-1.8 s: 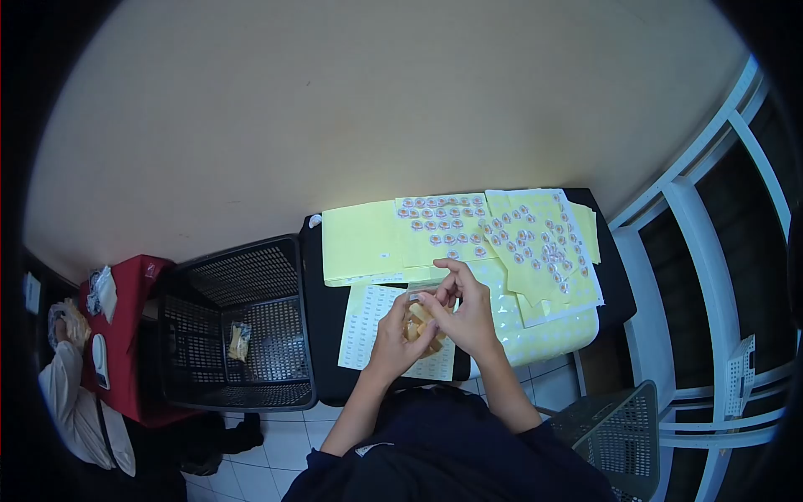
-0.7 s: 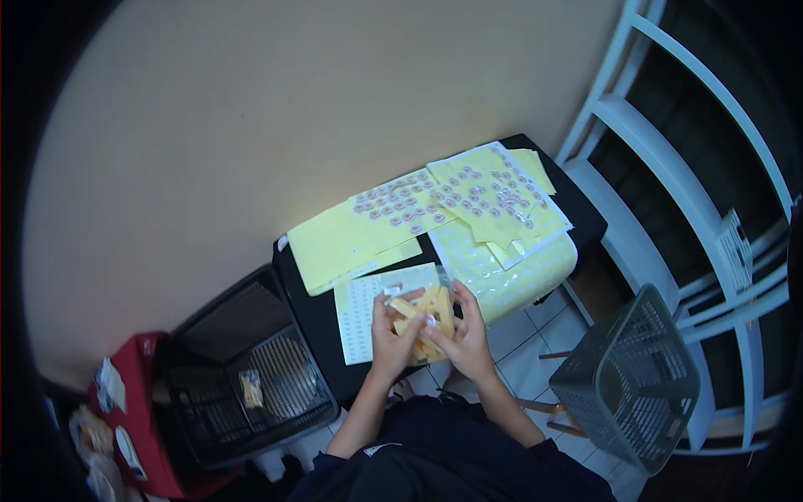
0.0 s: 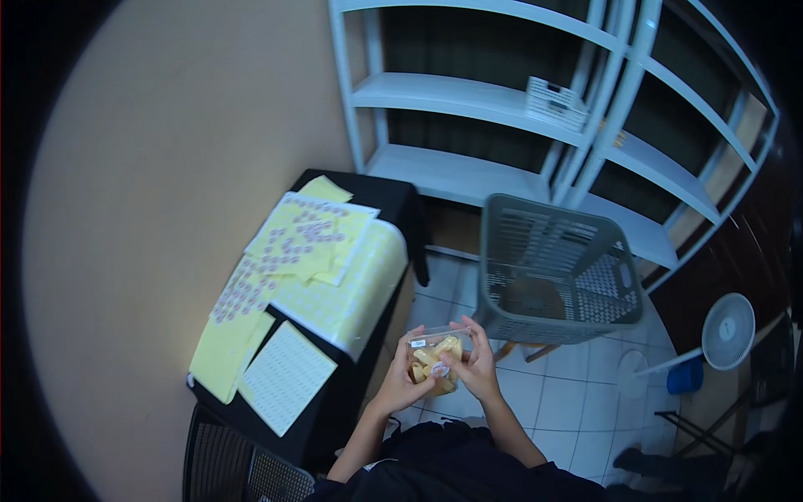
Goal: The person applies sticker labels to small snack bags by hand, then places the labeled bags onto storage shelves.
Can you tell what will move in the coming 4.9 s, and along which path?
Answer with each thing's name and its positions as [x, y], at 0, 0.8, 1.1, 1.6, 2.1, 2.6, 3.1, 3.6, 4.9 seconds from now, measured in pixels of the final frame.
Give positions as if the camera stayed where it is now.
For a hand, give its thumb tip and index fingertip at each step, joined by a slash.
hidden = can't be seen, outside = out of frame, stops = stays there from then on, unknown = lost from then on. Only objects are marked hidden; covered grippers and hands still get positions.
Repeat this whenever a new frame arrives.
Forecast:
clear bag of yellow snack sticks: [435, 359] [653, 361] [661, 329] [681, 242] [643, 152] [629, 145] [628, 144] [628, 144] hidden
left hand: [439, 374]/[423, 328] [651, 365]/[652, 350] [659, 335]/[656, 323] [659, 276]/[649, 264] [625, 269]/[613, 268] [635, 260]/[624, 259] [634, 272]/[624, 270] [619, 411]/[612, 413] outside
right hand: [444, 356]/[463, 318] [657, 371]/[666, 362] [669, 342]/[677, 332] [685, 256]/[688, 243] [649, 154]/[646, 150] [638, 149]/[635, 145] [654, 161]/[653, 159] [651, 392]/[652, 389] [317, 484]/[298, 476]

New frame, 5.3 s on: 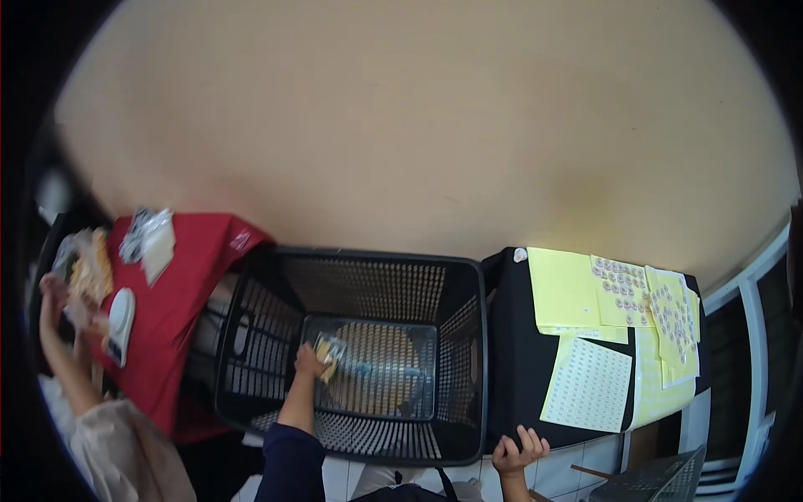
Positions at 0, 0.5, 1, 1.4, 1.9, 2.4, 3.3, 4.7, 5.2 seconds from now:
clear bag of yellow snack sticks: [329, 356] [338, 371] [421, 359] [553, 391] [626, 392] [632, 387] [641, 383] [647, 390] [646, 388]
left hand: [332, 365]/[307, 344] [349, 386]/[329, 359] [439, 386]/[406, 340] [583, 419]/[557, 373] [650, 375]/[650, 375] [661, 367]/[659, 368] [673, 362]/[675, 357] [681, 368]/[683, 366] [681, 369]/[681, 367]
right hand: [505, 440]/[505, 441] [506, 441]/[505, 442] [510, 439]/[511, 435] [598, 390]/[599, 375] [667, 380]/[667, 358] [671, 366]/[679, 332] [679, 361]/[681, 354] [686, 368]/[688, 362] [686, 366]/[688, 361]

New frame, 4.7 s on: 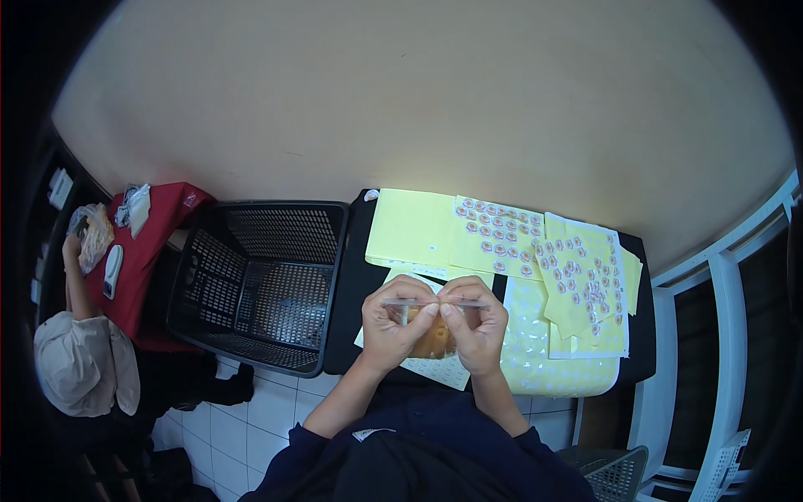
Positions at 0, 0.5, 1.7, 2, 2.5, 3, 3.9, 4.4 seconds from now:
clear bag of yellow snack sticks: [433, 334] [432, 331] [427, 320] [427, 319] [429, 321] [433, 310] [420, 304] [419, 302]
left hand: [434, 307]/[432, 303] [435, 308]/[430, 304] [422, 300]/[416, 298] [421, 299]/[415, 296] [421, 300]/[415, 297] [408, 291]/[406, 281] [410, 287]/[408, 285] [425, 296]/[417, 282]
right hand: [441, 308]/[443, 301] [445, 306]/[448, 300] [449, 296]/[448, 290] [457, 294]/[455, 289] [464, 293]/[462, 289] [467, 289]/[467, 286] [437, 296]/[442, 288] [440, 290]/[445, 290]

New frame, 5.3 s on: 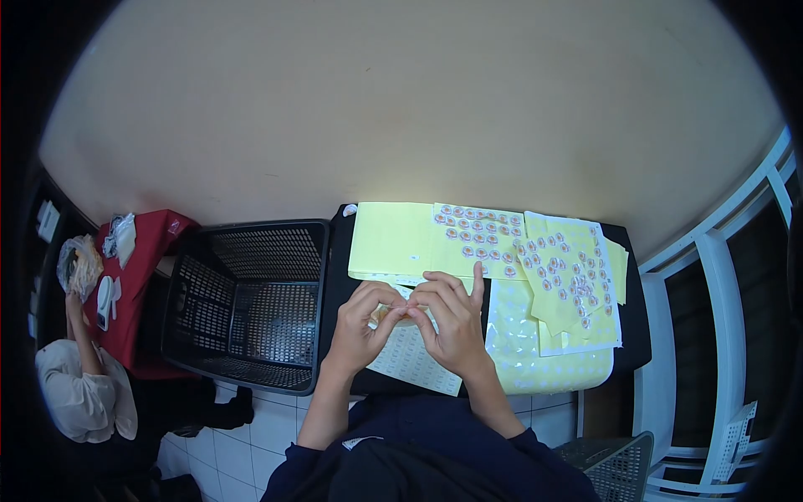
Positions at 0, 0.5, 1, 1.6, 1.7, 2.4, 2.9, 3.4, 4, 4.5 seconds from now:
clear bag of yellow snack sticks: [401, 314] [407, 324] [424, 260] [450, 256] [450, 257] [450, 258] [455, 271] [440, 305] [442, 303] [446, 281]
round pink and white sticker: [481, 270] [481, 270] [481, 270] [492, 268] [496, 268] [502, 267] [507, 261] [445, 299] [445, 297] [445, 288]
left hand: [405, 309]/[398, 305] [418, 331]/[411, 308] [415, 244]/[438, 249] [440, 236]/[460, 244] [439, 237]/[460, 245] [438, 237]/[458, 245] [452, 276]/[440, 249] [432, 283]/[443, 276] [441, 292]/[447, 274] [442, 289]/[436, 254]
right hand: [415, 309]/[416, 306] [424, 309]/[429, 308] [489, 272]/[495, 265] [487, 269]/[490, 271] [489, 268]/[492, 270] [509, 265]/[509, 266] [512, 267]/[513, 262] [460, 300]/[456, 295] [465, 303]/[457, 295] [456, 297]/[457, 280]

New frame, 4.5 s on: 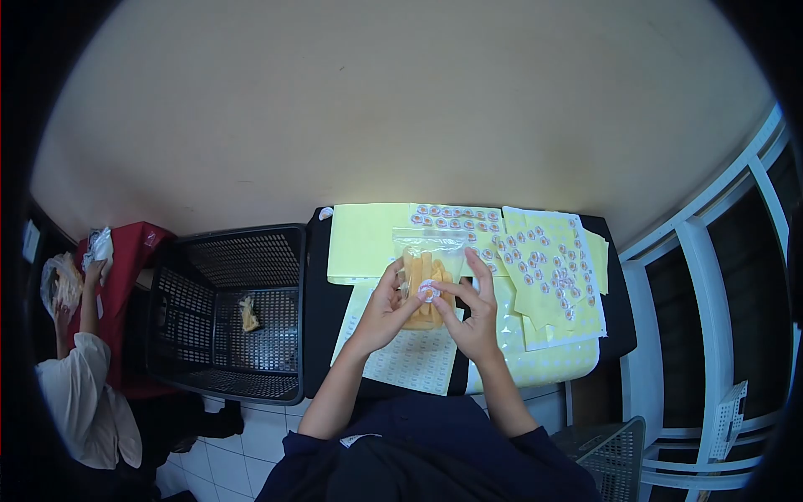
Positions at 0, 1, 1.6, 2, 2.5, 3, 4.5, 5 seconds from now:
clear bag of yellow snack sticks: [428, 284] [431, 301] [411, 316] [287, 330] [321, 305] [330, 304] [329, 317] [314, 327]
round pink and white sticker: [428, 291] [430, 310] [412, 327] hidden hidden hidden hidden hidden
small white rectangular label: hidden hidden hidden hidden hidden [349, 310] [313, 300] [303, 308]
left hand: [424, 292]/[416, 257] [427, 313]/[413, 268] [402, 313]/[396, 291] [275, 324]/[285, 314] [308, 294]/[327, 291] [319, 292]/[337, 291] [334, 329]/[319, 298] [335, 346]/[311, 301]
right hand: [439, 299]/[439, 283] [436, 315]/[438, 298] [431, 343]/[448, 314] [368, 347]/[378, 322] [358, 327]/[358, 306] [353, 323]/[353, 310] [323, 306]/[320, 303] [314, 319]/[310, 309]

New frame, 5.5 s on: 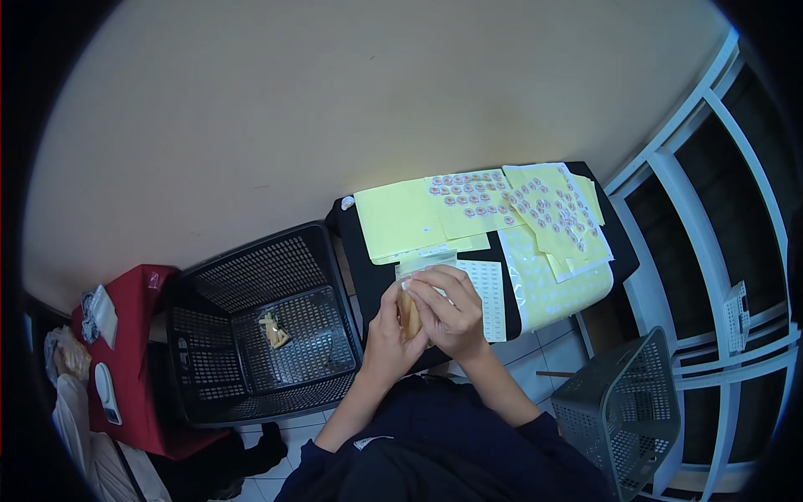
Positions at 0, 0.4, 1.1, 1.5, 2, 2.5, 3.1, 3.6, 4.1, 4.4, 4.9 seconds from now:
clear bag of yellow snack sticks: [415, 302] [442, 304] [511, 348] [617, 386] [663, 412] [672, 419] [670, 441] [733, 428] [736, 386] [742, 397] hidden
round pink and white sticker: hidden hidden hidden hidden hidden [643, 419] [639, 439] [728, 427] hidden hidden hidden
small white rectangular label: [405, 285] [427, 288] hidden hidden hidden hidden [649, 408] hidden hidden hidden hidden
left hand: [433, 320]/[405, 278] [436, 325]/[420, 284] [489, 360]/[497, 329] [571, 370]/[572, 367] [626, 401]/[627, 400] [622, 415]/[633, 384] [633, 440]/[637, 429] [657, 427]/[660, 410] [645, 425]/[644, 412] [637, 430]/[636, 415] [488, 472]/[480, 460]
right hand: [417, 295]/[415, 279] [429, 312]/[427, 292] [498, 335]/[507, 330] [584, 375]/[594, 361] [631, 406]/[638, 400] [657, 423]/[663, 419] [632, 461]/[648, 445] [720, 436]/[722, 436] [735, 387]/[733, 395] [702, 408]/[705, 409] [519, 446]/[524, 446]

